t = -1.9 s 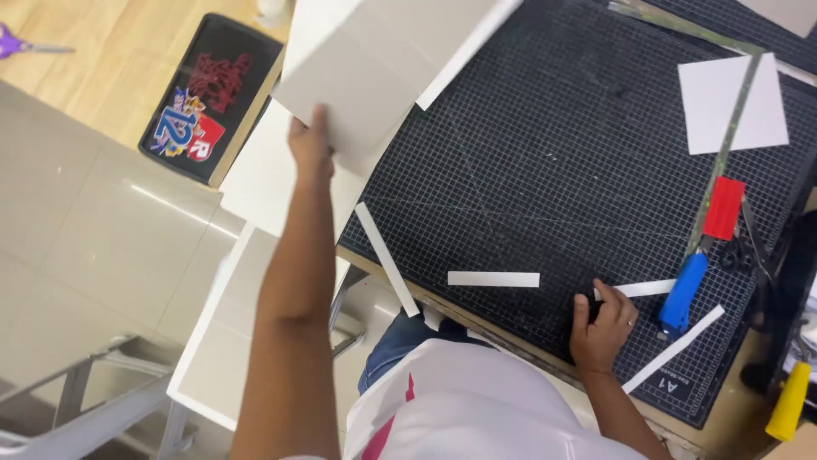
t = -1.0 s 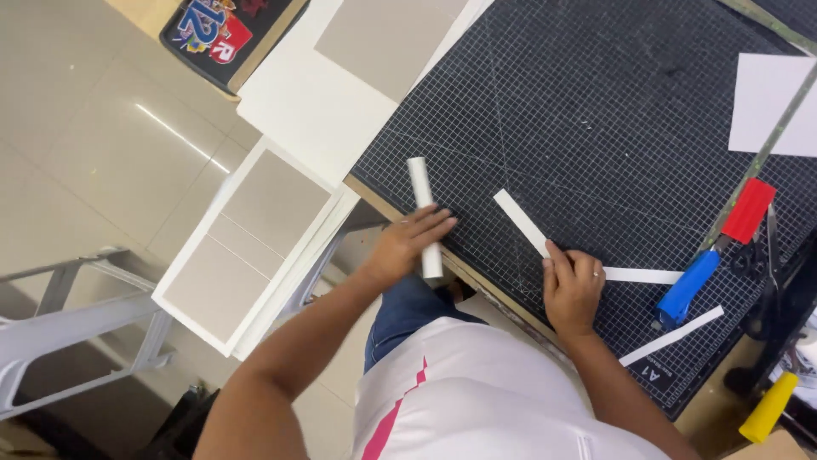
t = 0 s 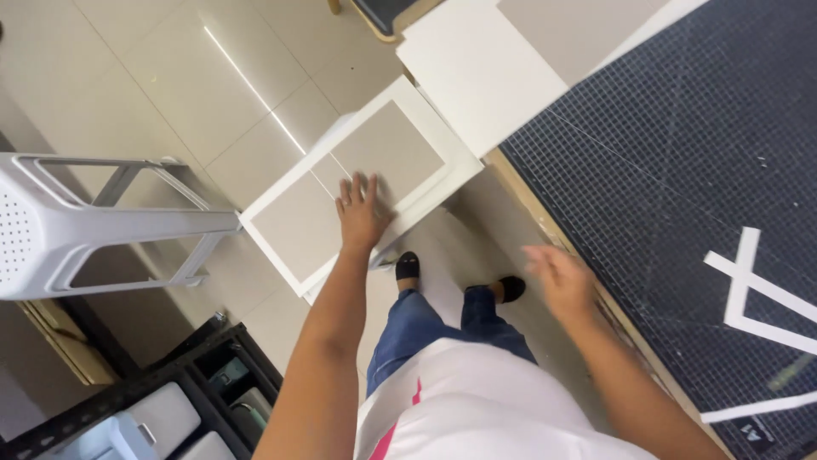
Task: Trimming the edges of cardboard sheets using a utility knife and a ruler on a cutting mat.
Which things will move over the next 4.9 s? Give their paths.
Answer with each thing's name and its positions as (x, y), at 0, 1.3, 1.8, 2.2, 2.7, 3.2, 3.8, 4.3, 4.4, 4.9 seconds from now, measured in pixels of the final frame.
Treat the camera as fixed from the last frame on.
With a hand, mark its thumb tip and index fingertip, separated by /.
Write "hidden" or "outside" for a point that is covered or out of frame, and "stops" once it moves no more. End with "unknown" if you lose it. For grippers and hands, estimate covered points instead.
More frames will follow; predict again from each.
grey cardboard with full white border: (347, 187) (341, 168) (691, 149) (758, 172) (695, 155) (691, 189) (729, 162) (712, 164) stops
white paper strip: (766, 287) (766, 287) (766, 287) (766, 287) outside outside outside outside outside outside
white paper strip: (742, 275) (742, 275) (742, 275) (742, 275) outside outside outside outside outside outside
white paper strip: (779, 335) (779, 335) (779, 335) (779, 335) outside outside hidden hidden hidden (792, 391)
left hand: (393, 218)/(375, 178) (340, 250)/(332, 205) (586, 196)/(628, 191) (667, 222)/(720, 217) (661, 217)/(718, 209) (652, 246)/(707, 244) (701, 262)/(739, 226) (775, 247)/(812, 218) stops
right hand: (537, 254)/(533, 251) (361, 183)/(374, 206) (717, 254)/(725, 249) (743, 257)/(784, 253) (737, 296)/(783, 281) (790, 325)/outside (803, 330)/outside (803, 339)/(814, 327) outside outside

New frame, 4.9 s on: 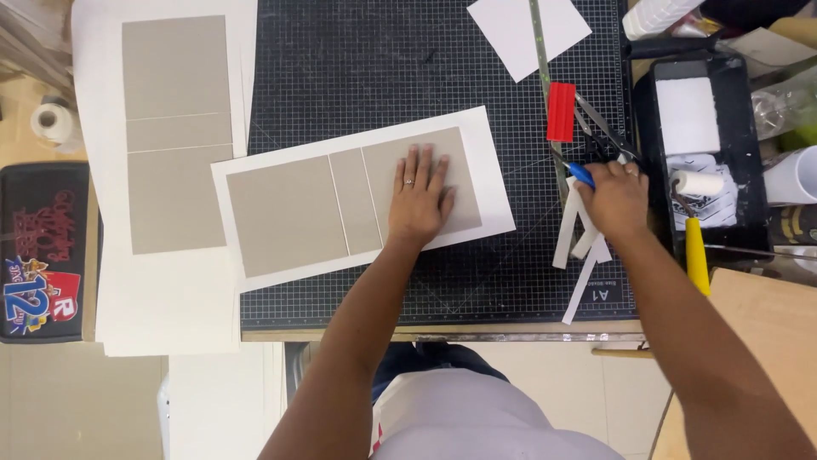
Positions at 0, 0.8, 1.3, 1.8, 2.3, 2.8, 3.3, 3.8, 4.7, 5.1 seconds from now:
grey cardboard with white side flaps: (177, 133) (177, 133) (177, 133) (177, 133) (177, 133) (177, 133) (177, 133) (177, 133) (182, 127) (190, 108)
grey cardboard with full white border: (355, 202) (355, 202) (355, 202) (355, 202) (356, 200) (372, 198) (379, 189) (397, 203) (385, 193) (385, 193)
blue utility knife: (590, 180) (682, 171) (662, 254) (649, 250) (601, 237) (553, 215) (579, 191) (554, 165) (578, 217) (570, 232)
white paper strip: (566, 227) (566, 227) (575, 210) (601, 242) (601, 242) (601, 242) (601, 242) (601, 242) hidden hidden
white paper strip: (585, 241) (585, 241) (582, 157) (605, 171) stops
left hand: (455, 190)/(448, 156) (455, 187)/(446, 155) (544, 212)/(537, 175) (529, 210)/(534, 175) (266, 233)/(218, 222) (265, 224)/(247, 209) (254, 222)/(237, 197) (298, 216)/(273, 196) (187, 180)/(126, 172) (167, 158)/(160, 150)
right hand: (577, 184)/(588, 169) (700, 159)/(695, 154) (647, 245)/(687, 220) (630, 245)/(670, 230) (578, 244)/(587, 237) (540, 218)/(543, 206) (559, 201)/(571, 195) (536, 165)/(542, 164) (563, 229)/(594, 212) (354, 231)/(356, 209)

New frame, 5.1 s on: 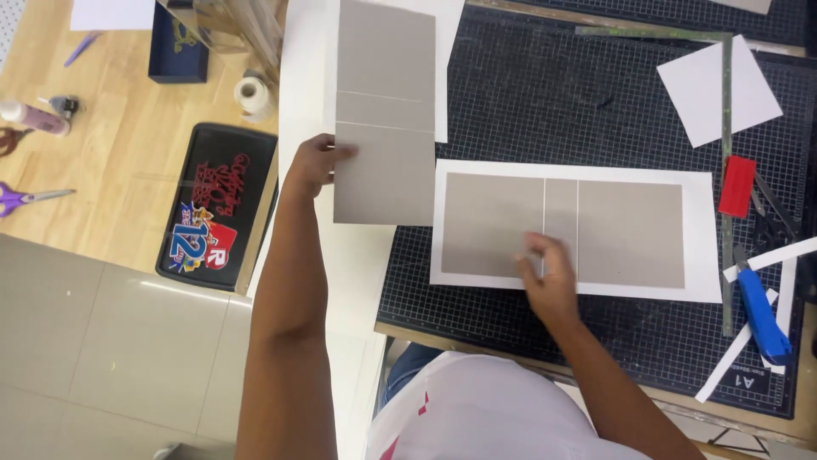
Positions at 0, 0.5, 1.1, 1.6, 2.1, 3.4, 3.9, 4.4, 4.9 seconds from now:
grey cardboard with white side flaps: (386, 111) (380, 94) (488, 156) (494, 161) stops
left hand: (356, 151)/(346, 142) (347, 119)/(343, 105) (484, 198)/(479, 189) (473, 180)/(462, 179) (477, 184)/(465, 181) stops
right hand: (518, 257)/(528, 237) (501, 260)/(501, 244) (556, 231)/(554, 220) (566, 238)/(591, 226) (561, 248)/(604, 232) stops

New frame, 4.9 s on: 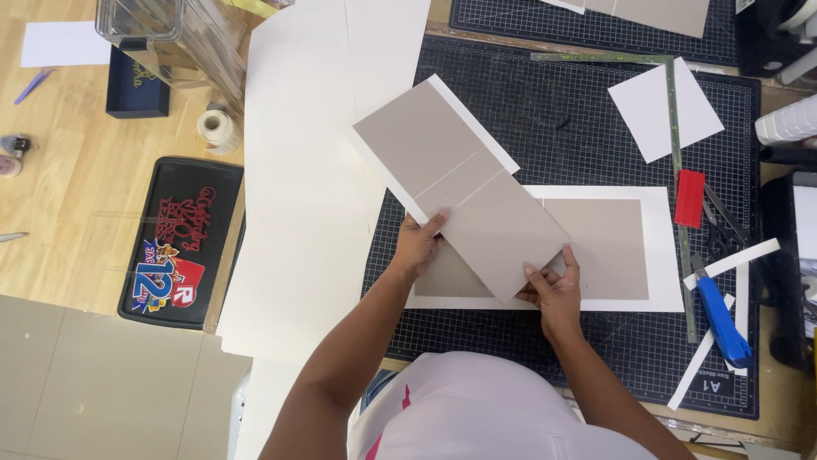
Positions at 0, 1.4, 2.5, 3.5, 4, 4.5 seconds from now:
grey cardboard with white side flaps: (460, 185) (460, 186) (474, 190) (476, 201) (478, 202) (480, 211)
left hand: (449, 208)/(439, 201) (450, 209)/(438, 202) (445, 215)/(435, 195) (456, 123)/(456, 113) (452, 121)/(455, 107) (454, 149)/(454, 137)
right hand: (528, 268)/(567, 249) (527, 268)/(574, 252) (569, 235)/(582, 224) (523, 136)/(543, 129) (528, 176)/(537, 143) (522, 185)/(537, 160)

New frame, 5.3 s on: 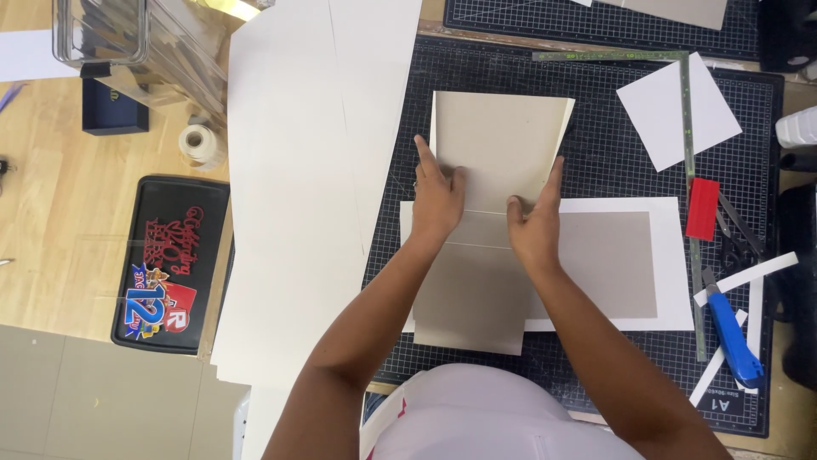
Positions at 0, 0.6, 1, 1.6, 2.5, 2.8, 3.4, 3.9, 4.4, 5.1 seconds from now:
grey cardboard with white side flaps: (485, 227) (478, 219) (472, 223) (472, 228) (471, 231) (471, 231) (469, 233) (468, 231) (468, 231) (410, 216)
left hand: (459, 173)/(416, 138) (456, 132)/(448, 113) (441, 117)/(457, 74) (444, 122)/(451, 103) (447, 121)/(445, 108) (446, 117)/(441, 112) (440, 101)/(429, 127) (424, 88)/(433, 114) (429, 162)/(418, 137) (366, 179)/(365, 167)
right hand: (512, 203)/(561, 159) (533, 179)/(555, 158) (555, 135)/(560, 72) (544, 133)/(544, 116) (543, 134)/(545, 117) (540, 132)/(544, 116) (540, 135)/(543, 117) (540, 134)/(543, 117) (548, 135)/(565, 121) (565, 167)/(597, 123)

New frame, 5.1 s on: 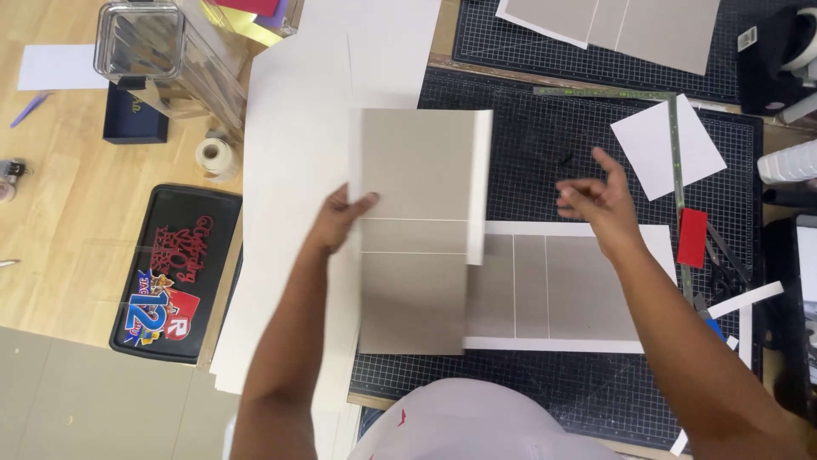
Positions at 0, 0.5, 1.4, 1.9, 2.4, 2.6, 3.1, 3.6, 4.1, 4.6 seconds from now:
grey cardboard with white side flaps: (415, 235) (313, 234) (324, 225) stops
blue utility knife: (715, 328) (715, 328) (715, 328) (715, 328) (755, 382) (748, 376) (778, 425) outside outside outside
left hand: (375, 197)/(374, 186) (280, 191)/(279, 177) (285, 174)/(275, 158) (461, 229)/(465, 200) (550, 309)/(562, 282) (559, 315)/(563, 283) (558, 310)/(563, 285) stops
right hand: (565, 193)/(594, 154) (564, 270)/(582, 242) (530, 281)/(534, 262) (522, 314)/(527, 294) (711, 353)/(751, 340) (700, 353)/(734, 338) (719, 376)/(734, 359) (663, 396)/(672, 375) (668, 401)/(667, 386) (667, 398)/(666, 384)

